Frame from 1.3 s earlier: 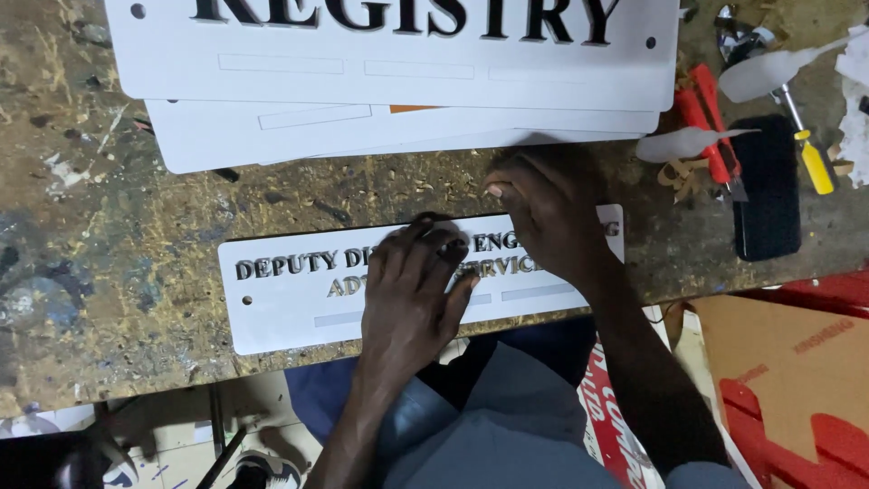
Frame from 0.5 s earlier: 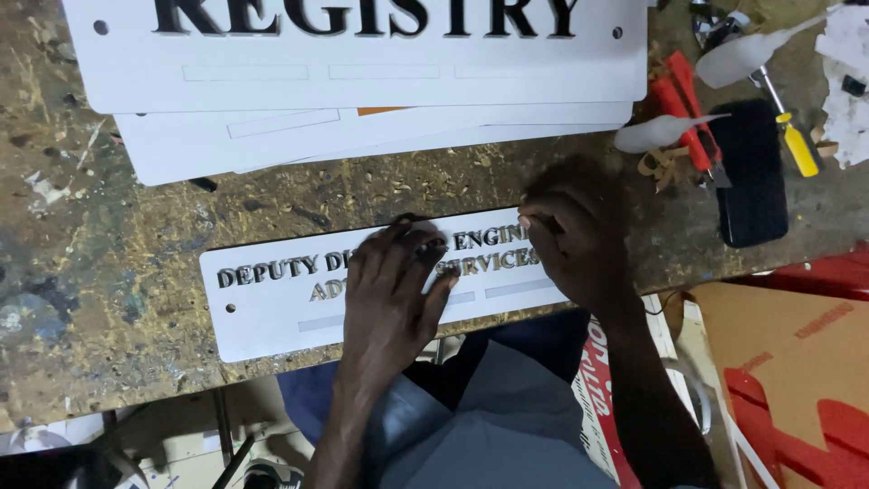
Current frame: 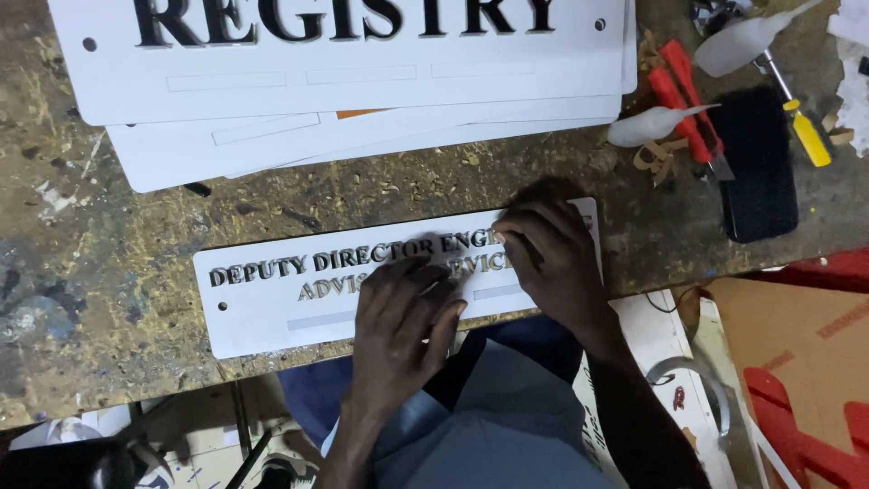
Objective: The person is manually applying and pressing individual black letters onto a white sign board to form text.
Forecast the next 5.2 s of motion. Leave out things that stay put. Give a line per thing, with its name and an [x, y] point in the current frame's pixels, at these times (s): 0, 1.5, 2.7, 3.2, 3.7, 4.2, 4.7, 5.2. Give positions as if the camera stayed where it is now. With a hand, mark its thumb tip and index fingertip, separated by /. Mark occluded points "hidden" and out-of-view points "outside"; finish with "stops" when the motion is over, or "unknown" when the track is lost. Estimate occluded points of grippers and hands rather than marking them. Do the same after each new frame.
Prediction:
left hand: [460, 307]/[455, 287] [469, 274]/[468, 258] [473, 279]/[469, 260] [470, 286]/[471, 260] stops
right hand: [503, 232]/[496, 229] [494, 237]/[486, 231] [501, 240]/[497, 231] [502, 245]/[499, 253] [464, 200]/[454, 197] [475, 192]/[469, 191] [510, 232]/[508, 236] [506, 232]/[512, 237]

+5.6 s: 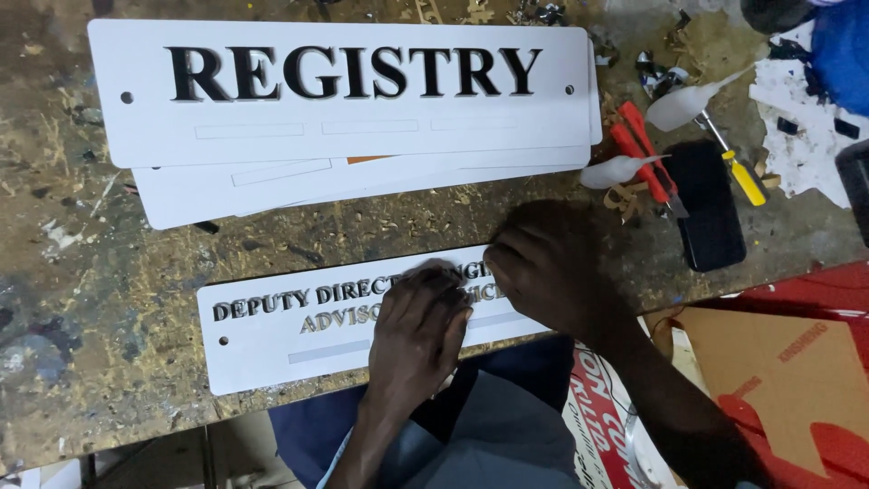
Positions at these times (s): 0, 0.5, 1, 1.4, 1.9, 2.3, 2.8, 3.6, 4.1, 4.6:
right hand: [494, 257]/[501, 263] [485, 258]/[493, 261] [493, 254]/[489, 255] [500, 257]/[488, 263] [529, 256]/[495, 262] [515, 264]/[503, 266] [497, 272]/[492, 258] [500, 235]/[493, 234] [495, 234]/[493, 237] [499, 251]/[509, 259]

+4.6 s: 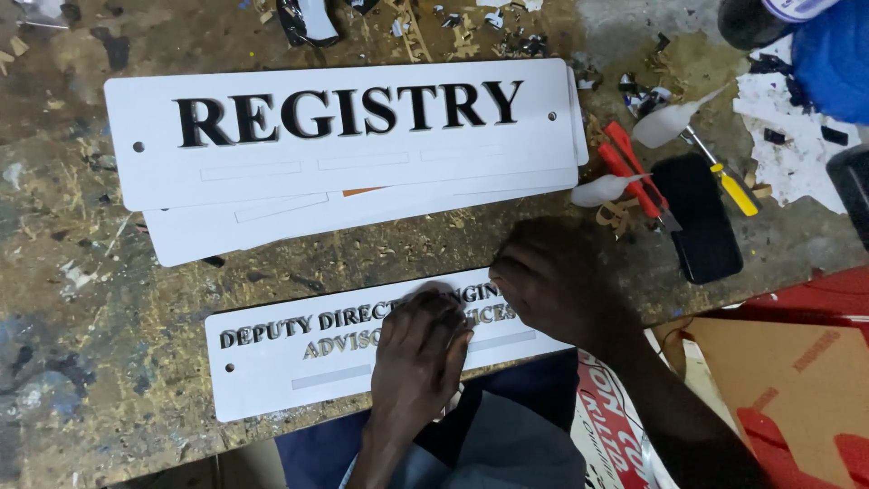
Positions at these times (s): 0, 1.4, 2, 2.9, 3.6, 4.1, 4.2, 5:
white 'Deputy Director Engineering Advisory Services' sign board: [394, 337] [392, 338] [391, 337] [394, 337] [395, 336] [396, 339] [397, 337] [352, 356]
left hand: [466, 335]/[461, 312] [466, 336]/[463, 313] [466, 337]/[461, 314] [465, 334]/[461, 308] [467, 334]/[463, 310] [469, 335]/[464, 310] [469, 336]/[463, 309] [449, 359]/[436, 320]
right hand: [493, 273]/[503, 281] [490, 258]/[495, 263] [509, 274]/[507, 270] [506, 289]/[506, 285] [507, 288]/[505, 288] [506, 290]/[504, 289] [509, 282]/[505, 286] [456, 302]/[454, 309]

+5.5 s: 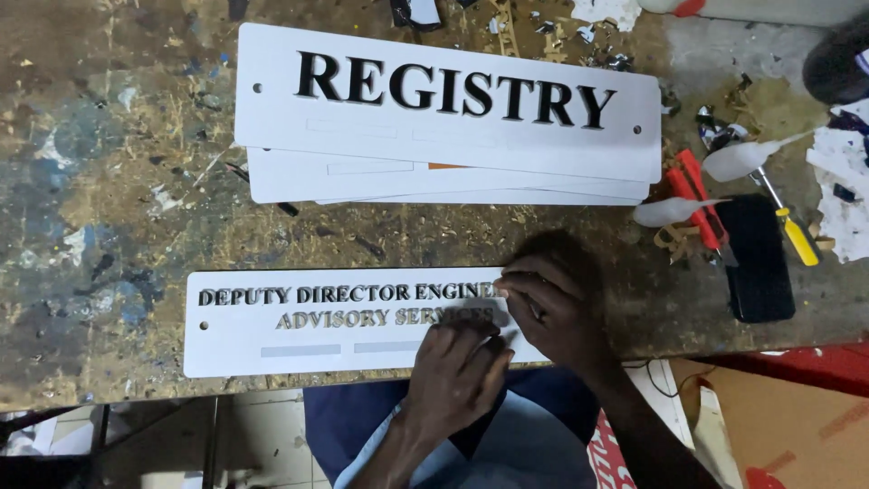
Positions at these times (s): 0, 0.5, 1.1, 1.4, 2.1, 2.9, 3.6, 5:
right hand: [502, 285]/[498, 287] [492, 297]/[485, 297] [495, 290]/[493, 298] [498, 290]/[491, 295] [489, 293]/[482, 291] [503, 268]/[501, 277] [503, 249]/[493, 248] [493, 243]/[492, 247]

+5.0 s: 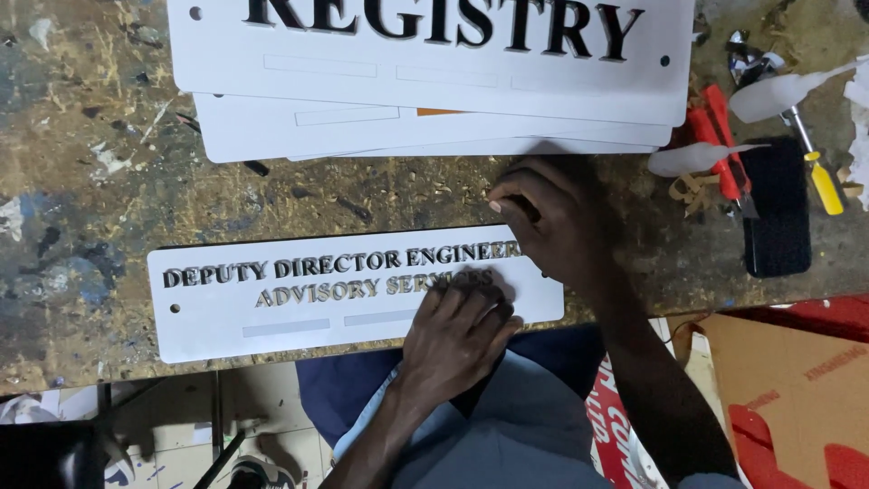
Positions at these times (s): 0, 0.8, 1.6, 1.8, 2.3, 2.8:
right hand: [496, 198]/[494, 201] [503, 249]/[490, 251] [505, 249]/[494, 254] [501, 248]/[497, 247] [481, 241]/[493, 245] [495, 221]/[497, 226]

